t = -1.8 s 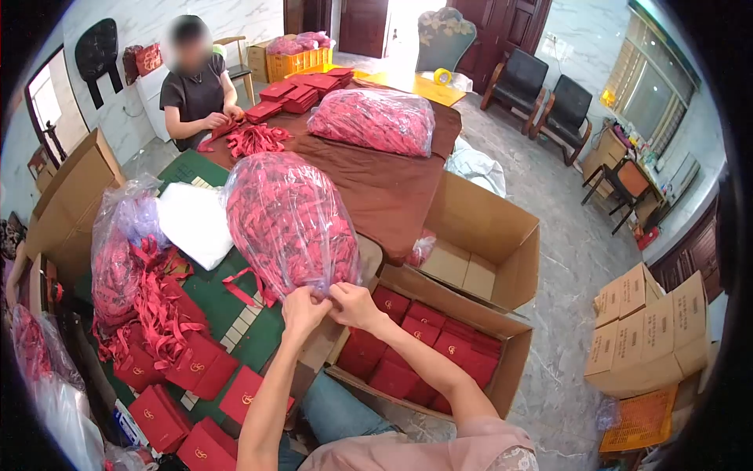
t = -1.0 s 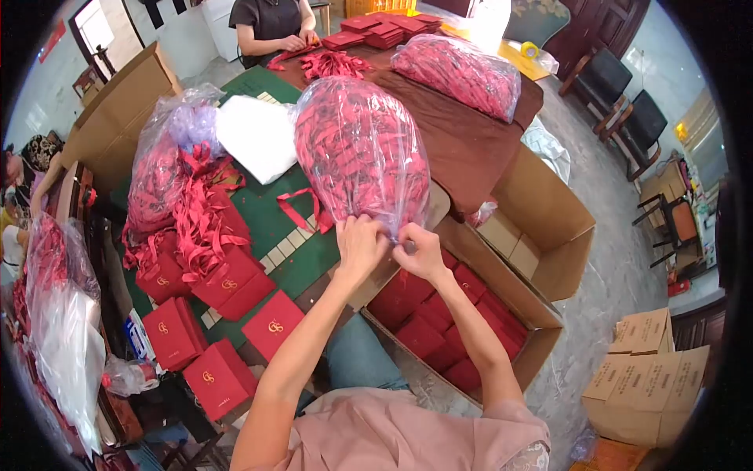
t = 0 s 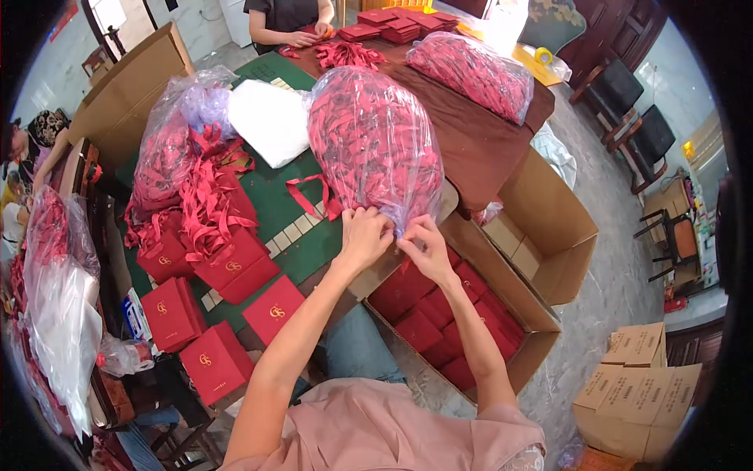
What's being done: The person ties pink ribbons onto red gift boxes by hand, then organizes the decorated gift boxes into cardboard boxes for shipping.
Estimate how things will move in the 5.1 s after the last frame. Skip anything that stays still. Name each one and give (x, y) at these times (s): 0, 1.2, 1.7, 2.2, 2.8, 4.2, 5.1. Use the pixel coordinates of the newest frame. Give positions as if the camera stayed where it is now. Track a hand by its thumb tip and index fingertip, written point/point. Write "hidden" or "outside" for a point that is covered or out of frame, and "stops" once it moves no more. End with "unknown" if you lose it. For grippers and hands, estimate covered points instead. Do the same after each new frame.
large clear plastic bag of pink ribbons: (374, 144) (378, 154) (377, 155) (366, 160) (365, 155) stops
left hand: (390, 235)/(388, 231) (345, 216)/(341, 216) (334, 212)/(342, 214) (309, 227)/(312, 210) (332, 244)/(312, 217) (319, 163)/(320, 170) (297, 195)/(286, 183)
right hand: (400, 244)/(406, 240) (457, 187)/(451, 188) (421, 221)/(451, 194) (403, 245)/(408, 225) (414, 237)/(417, 227) (442, 167)/(440, 165) (459, 218)/(458, 218)

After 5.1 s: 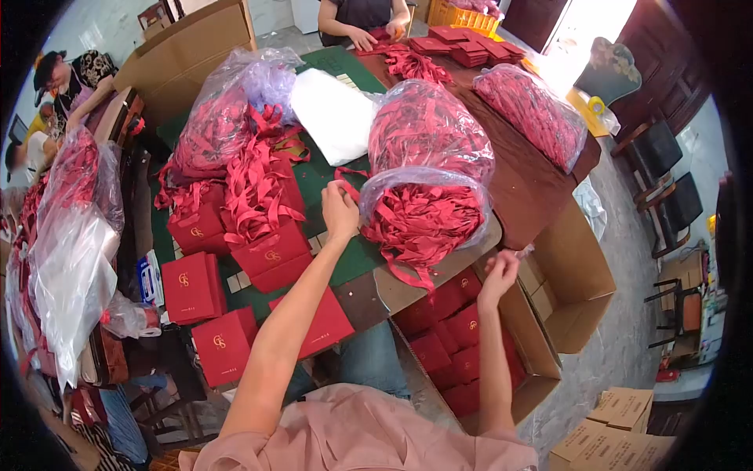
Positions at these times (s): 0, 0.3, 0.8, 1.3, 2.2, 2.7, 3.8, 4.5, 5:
red paper gift bag with gold logo: (313, 321) (313, 321) (313, 321) (313, 321) (313, 321) (313, 321) (312, 329) (310, 333) (308, 340)
pink ribbon handle: (346, 178) (346, 178) (339, 276) (285, 317) (260, 319) (300, 365) (294, 349) (292, 354) (279, 343)
left hand: (350, 198)/(342, 183) (354, 218)/(355, 190) (342, 277)/(346, 265) (291, 339)/(286, 337) (301, 336)/(298, 331) (299, 328)/(300, 324) (298, 318)/(291, 304) (298, 322)/(295, 310) (300, 328)/(296, 316)
right hand: (500, 255)/(499, 255) (421, 340)/(418, 341) (390, 341)/(384, 340) (333, 330)/(333, 308) (305, 331)/(308, 324) (366, 315)/(358, 315) (309, 310)/(314, 307) stops

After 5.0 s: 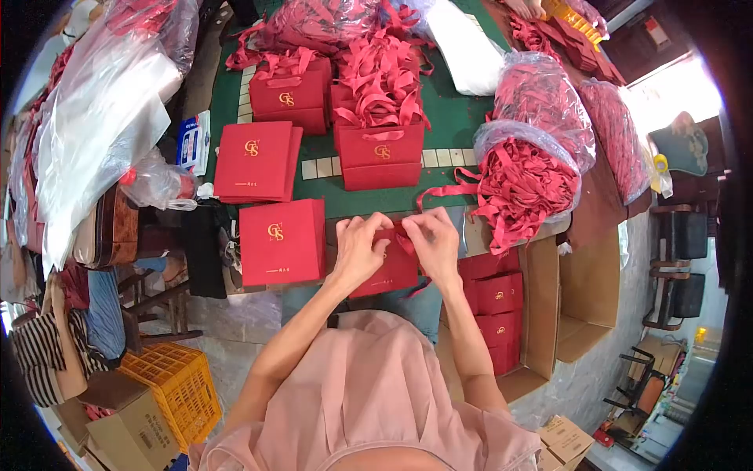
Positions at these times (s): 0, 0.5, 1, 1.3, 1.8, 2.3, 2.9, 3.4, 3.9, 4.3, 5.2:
red paper gift bag with gold logo: (382, 257) (375, 258) (378, 250) (377, 246) (375, 241) (375, 241) (376, 243) (380, 249) (385, 252) (394, 243) (390, 261)
pink ribbon handle: (411, 253) (414, 267) (401, 232) (410, 227) (402, 228) (382, 210) (390, 218) (396, 213) (401, 215) (396, 216) (391, 261)
left hand: (384, 241)/(388, 227) (392, 244)/(393, 238) (386, 226)/(379, 219) (388, 218)/(384, 208) (398, 255)/(404, 252) (378, 236)/(389, 235) (350, 235)/(347, 201) (359, 233)/(361, 218) (363, 234)/(366, 225) (358, 232)/(361, 222) (372, 246)/(378, 239)
right hand: (406, 225)/(409, 219) (398, 227)/(398, 229) (415, 234)/(418, 228) (416, 237)/(424, 249) (408, 204)/(412, 209) (379, 266)/(378, 257) (381, 239)/(382, 233) (376, 232)/(381, 231) (377, 235)/(383, 237) (375, 233)/(381, 229) (386, 231)/(382, 230)

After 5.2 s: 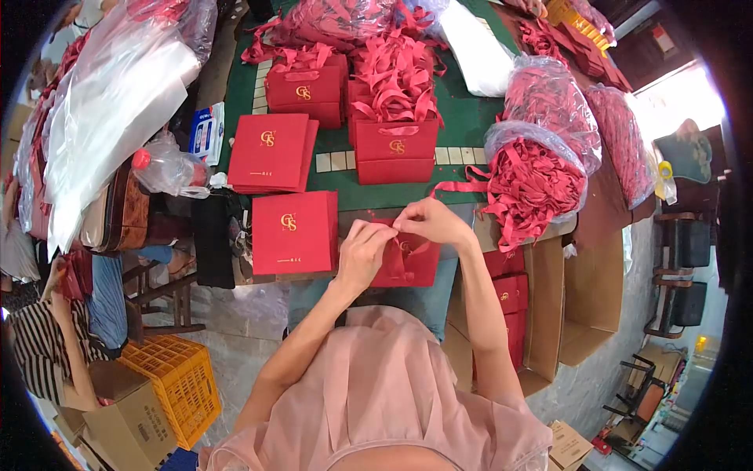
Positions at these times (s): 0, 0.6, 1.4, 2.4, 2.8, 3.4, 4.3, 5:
red paper gift bag with gold logo: (402, 253) (399, 256) (396, 254) (383, 236) (386, 237) (391, 242) (394, 248) (394, 251)
pink ribbon handle: (402, 254) (400, 247) (400, 244) (427, 187) (387, 182) (386, 189) (366, 199) (365, 200)
pink ribbon handle: (452, 186) (452, 186) (452, 186) (452, 186) (458, 186) (472, 205) (471, 220) (468, 221)
left hand: (384, 238)/(392, 232) (377, 221)/(377, 215) (387, 212)/(385, 205) (377, 253)/(377, 239) (378, 262)/(391, 229) (399, 236)/(400, 204) (391, 230)/(392, 216) (390, 228)/(398, 217)
right hand: (398, 224)/(395, 224) (409, 192)/(419, 193) (395, 205)/(396, 202) (448, 166)/(445, 165) (437, 220)/(433, 214) (420, 237)/(422, 231) (408, 223)/(419, 223) (402, 224)/(412, 226)

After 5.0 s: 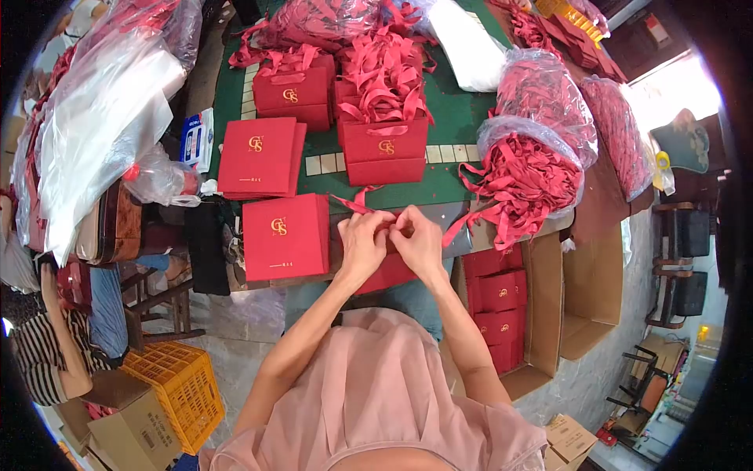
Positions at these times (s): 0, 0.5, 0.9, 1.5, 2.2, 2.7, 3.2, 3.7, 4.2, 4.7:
red paper gift bag with gold logo: (386, 253) (381, 257) (377, 253) (380, 247) (392, 244) (393, 240) (393, 240) (397, 245) (401, 245) (399, 256)
pink ribbon handle: (356, 203) (359, 202) (370, 199) (363, 191) (374, 189) (374, 192) (374, 192) (379, 195) (381, 197) (386, 207)
pink ribbon handle: (459, 224) (438, 237) (426, 258) (409, 226) (423, 242) (404, 229) (412, 213) (421, 209) (423, 217) (418, 265)
left hand: (382, 230)/(390, 218) (390, 234)/(386, 226) (397, 237)/(397, 233) (395, 221)/(392, 214) (400, 214)/(395, 201) (385, 242)/(390, 245) (383, 233)/(375, 220) (367, 224)/(369, 211) (376, 224)/(374, 217) (393, 236)/(391, 234)
right hand: (394, 226)/(404, 227) (403, 219)/(406, 216) (402, 226)/(401, 226) (424, 224)/(420, 209) (414, 208)/(417, 214) (429, 195)/(437, 193) (389, 242)/(391, 229) (384, 225)/(389, 221) (388, 228)/(390, 219) (400, 228)/(396, 227)

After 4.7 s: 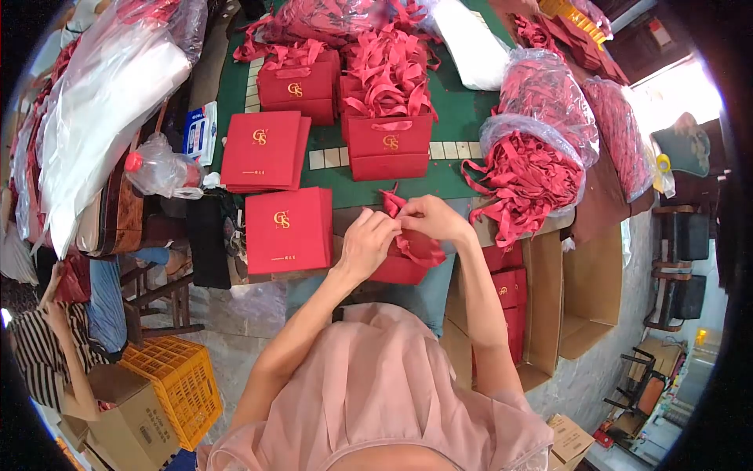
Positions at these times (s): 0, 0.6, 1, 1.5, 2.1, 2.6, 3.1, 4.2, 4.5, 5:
red paper gift bag with gold logo: (402, 251) (395, 252) (395, 252) (394, 250) (402, 233) (403, 256) (416, 203) (457, 114) stops
pink ribbon handle: (389, 201) (387, 201) (398, 206) (383, 192) (403, 193) (415, 195) (424, 139) (462, 83) stops
pink ribbon handle: (424, 257) (410, 241) (409, 243) (409, 243) (418, 238) (428, 202) (424, 163) (464, 92) stops
pink ribbon handle: hidden hidden hidden hidden hidden hidden hidden hidden (475, 170) (428, 204)
left hand: (396, 230)/(395, 228) (384, 213)/(375, 206) (391, 203)/(383, 200) (394, 205)/(390, 199) (399, 223)/(373, 190) (397, 266)/(387, 226) (414, 207)/(396, 178) (307, 214)/(306, 197) (315, 215)/(299, 183) (326, 222)/(305, 193)
right hand: (402, 223)/(398, 222) (420, 196)/(427, 197) (418, 202)/(427, 203) (401, 203)/(401, 204) (429, 190)/(428, 198) (429, 171)/(428, 177) (445, 229)/(446, 213) (474, 141)/(489, 125) (476, 184)/(480, 177) (394, 236)/(397, 231)

